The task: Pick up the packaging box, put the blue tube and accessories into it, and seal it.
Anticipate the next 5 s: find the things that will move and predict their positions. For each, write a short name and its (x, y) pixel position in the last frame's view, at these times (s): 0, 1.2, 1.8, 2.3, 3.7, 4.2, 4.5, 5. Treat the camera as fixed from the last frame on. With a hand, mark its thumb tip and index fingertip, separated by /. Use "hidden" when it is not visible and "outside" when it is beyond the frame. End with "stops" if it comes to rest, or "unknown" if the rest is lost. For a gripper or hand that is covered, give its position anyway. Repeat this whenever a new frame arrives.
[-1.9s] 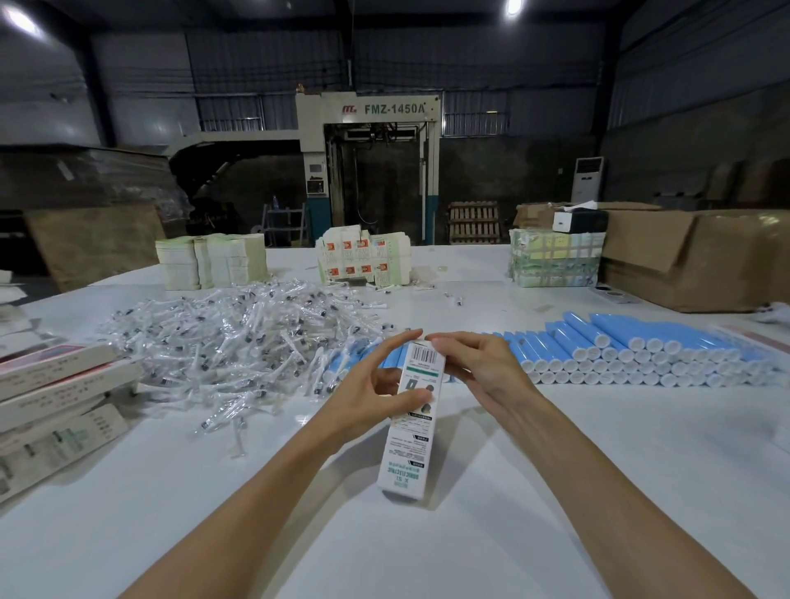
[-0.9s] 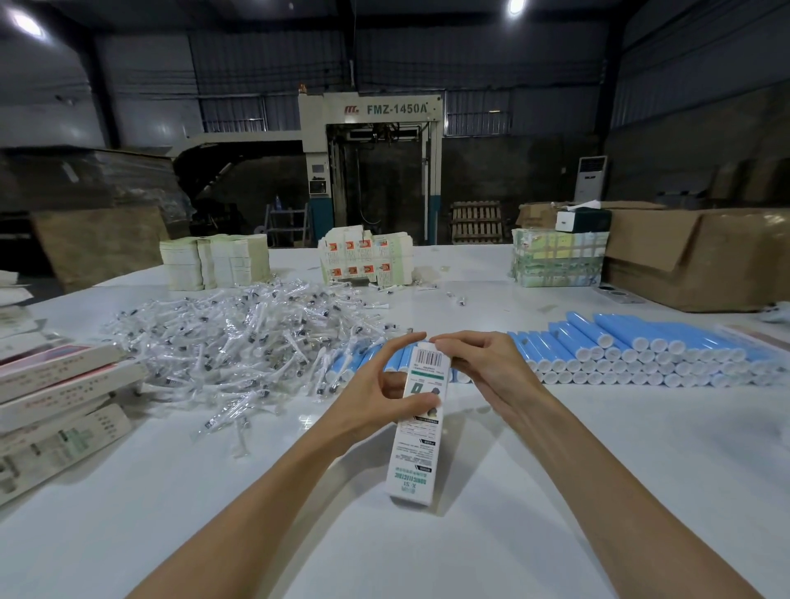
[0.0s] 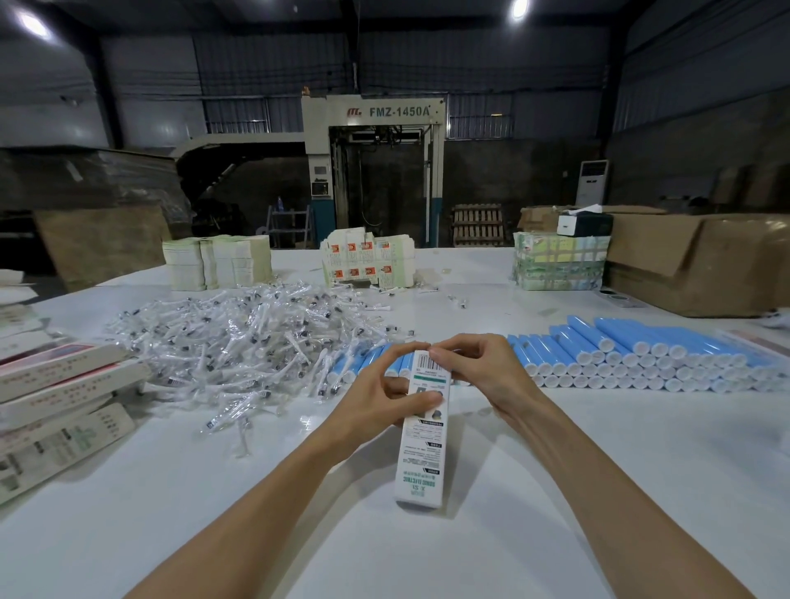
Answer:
white printed packaging box: (425, 429) (514, 404) outside outside hidden hidden hidden hidden
white printed packaging box: (58, 369) hidden hidden hidden (83, 343) (349, 332) (397, 370) (378, 371)
left hand: (439, 393)/(426, 346) (434, 379)/(418, 336) (414, 399)/(431, 385) (423, 399)/(439, 394) (118, 349)/(84, 312) (323, 309)/(351, 330) (386, 351)/(402, 361) (380, 351)/(395, 359)
right hand: (431, 353)/(428, 353) (521, 389)/(510, 384) outside (574, 420)/(569, 414) (427, 387)/(419, 392) (433, 384)/(424, 390) (473, 366)/(477, 357) (461, 364)/(463, 352)

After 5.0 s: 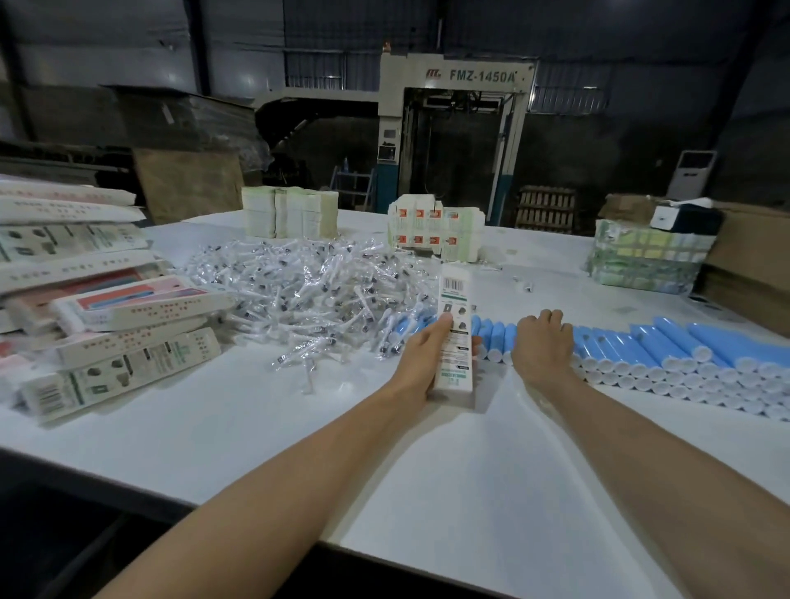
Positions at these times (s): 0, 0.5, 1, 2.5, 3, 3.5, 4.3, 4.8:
white printed packaging box: (454, 336) (459, 338) (472, 343) (476, 350) (478, 353) (481, 357) (487, 361) (487, 357)
clear wrapped applicator: (309, 378) (309, 378) (309, 378) (309, 378) (415, 332) (539, 279) hidden hidden
left hand: (451, 318)/(465, 329) (458, 323)/(461, 328) (472, 332)/(471, 332) (455, 356)/(462, 357) unknown
right hand: (528, 346)/(531, 335) (534, 348)/(530, 346) (534, 295)/(540, 311) (399, 310)/(390, 296) unknown

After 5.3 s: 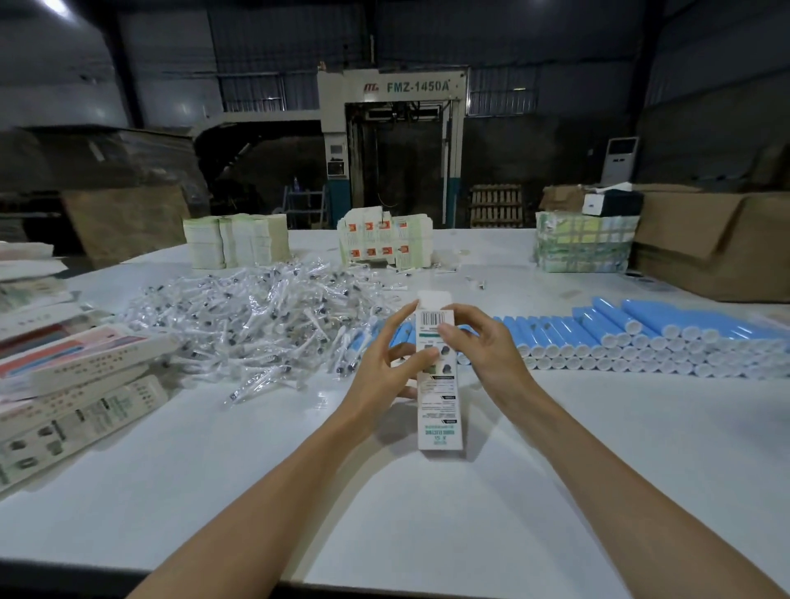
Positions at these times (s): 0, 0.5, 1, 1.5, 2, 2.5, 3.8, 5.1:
white printed packaging box: (437, 375) (435, 389) (430, 396) (435, 396) (436, 398) (439, 401) (418, 357) outside
left hand: (437, 346)/(415, 300) (437, 360)/(423, 318) (436, 360)/(430, 318) (442, 359)/(437, 315) (442, 360)/(439, 319) (446, 372)/(428, 313) (404, 336)/(380, 306) (429, 390)/(448, 379)
right hand: (442, 324)/(437, 315) (448, 320)/(446, 323) (460, 323)/(456, 323) (462, 308)/(454, 315) (453, 320)/(439, 323) (447, 326)/(437, 324) (426, 341)/(407, 346) outside

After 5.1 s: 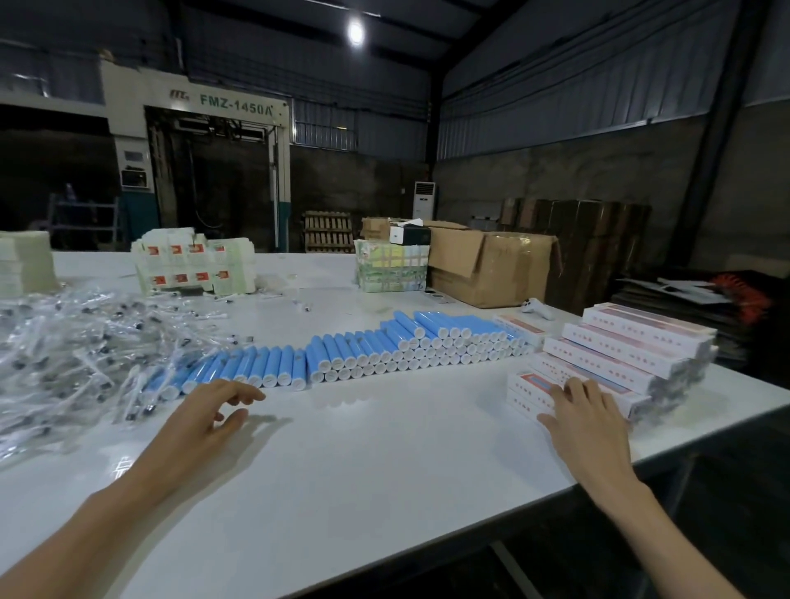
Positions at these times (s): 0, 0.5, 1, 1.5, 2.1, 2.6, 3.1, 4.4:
white printed packaging box: (543, 390) (558, 403) hidden hidden hidden hidden hidden hidden
white printed packaging box: outside outside outside outside (20, 369) (203, 378) (189, 388) (248, 374)
left hand: (241, 417)/(260, 403) (239, 409)/(256, 402) (174, 408)/(183, 396) outside (10, 397)/outside (194, 362)/(217, 372) (213, 381)/(225, 385) (265, 378)/(266, 365)
right hand: (541, 417)/(557, 393) (352, 366)/(355, 361) (240, 385)/(234, 401) (229, 386)/(223, 404) (232, 389)/(224, 406) (248, 379)/(244, 398) (318, 357)/(322, 355) (295, 282)/(335, 246)

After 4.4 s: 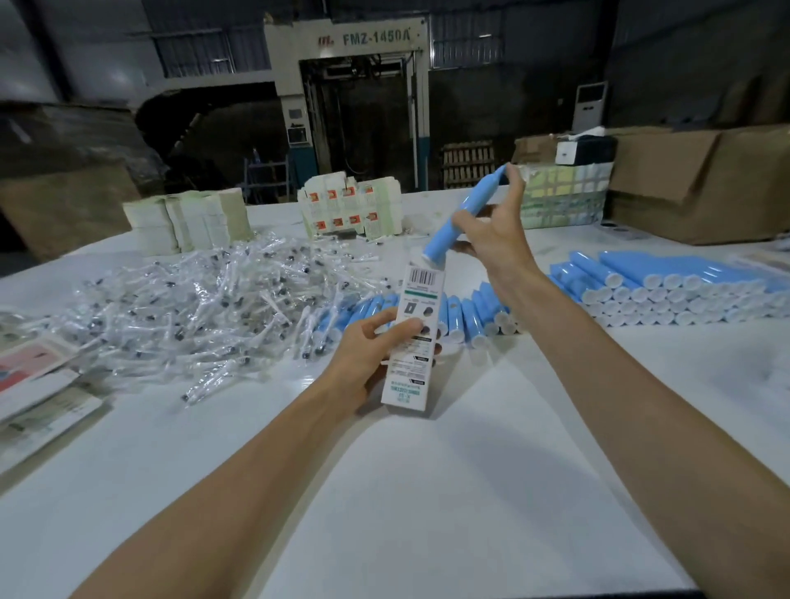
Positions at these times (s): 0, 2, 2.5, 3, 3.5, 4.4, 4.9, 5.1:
white printed packaging box: (415, 336) (395, 340) (409, 326) (414, 331) (415, 331) (427, 354) (435, 364) (432, 365)
clear wrapped applicator: (210, 384) (379, 236) (447, 215) (427, 241) hidden hidden hidden hidden
left hand: (424, 330)/(424, 316) (403, 319)/(409, 321) (417, 316)/(415, 303) (424, 321)/(417, 301) (421, 319)/(418, 303) (429, 330)/(407, 276) (440, 340)/(426, 285) (435, 342)/(412, 279)
right hand: (454, 217)/(504, 167) (369, 237)/(374, 230) (465, 208)/(483, 189) (415, 252)/(419, 242) (416, 289)/(423, 255) (427, 306)/(424, 291) (449, 281)/(443, 276) (450, 282)/(448, 286)

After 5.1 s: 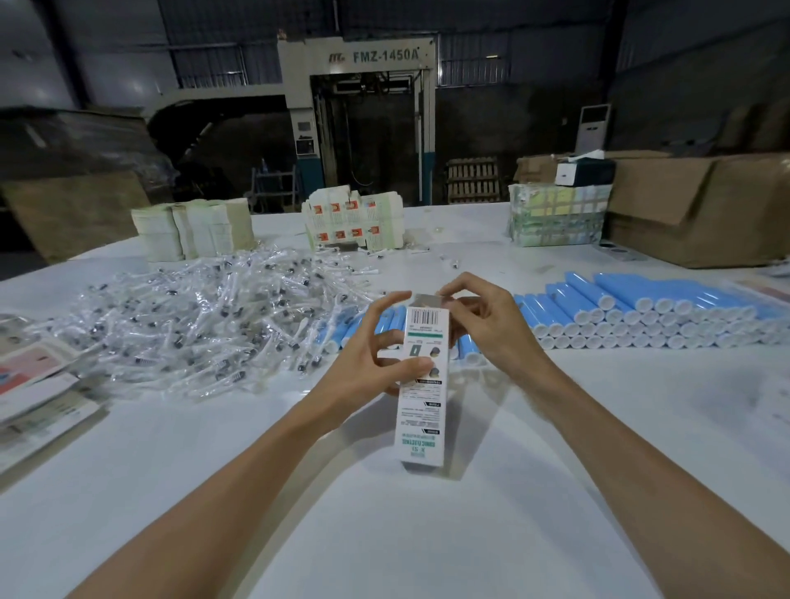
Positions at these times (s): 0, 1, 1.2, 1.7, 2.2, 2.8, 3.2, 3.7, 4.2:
white printed packaging box: (423, 383) (424, 388) (424, 387) (420, 387) (427, 391) (440, 392) (436, 396) (417, 355) (681, 332)
left hand: (428, 359)/(408, 296) (434, 371)/(414, 301) (435, 368)/(414, 299) (430, 366)/(414, 297) (436, 364)/(416, 309) (423, 334)/(416, 316) (422, 336)/(417, 321) (386, 315)/(376, 297) (411, 361)/(427, 336)
right hand: (445, 300)/(443, 304) (443, 303)/(439, 306) (441, 305)/(435, 310) (436, 306)/(426, 309) (437, 316)/(429, 315) (425, 318)/(422, 317) (425, 318)/(426, 321) (421, 316)/(399, 332) (670, 324)/(679, 316)

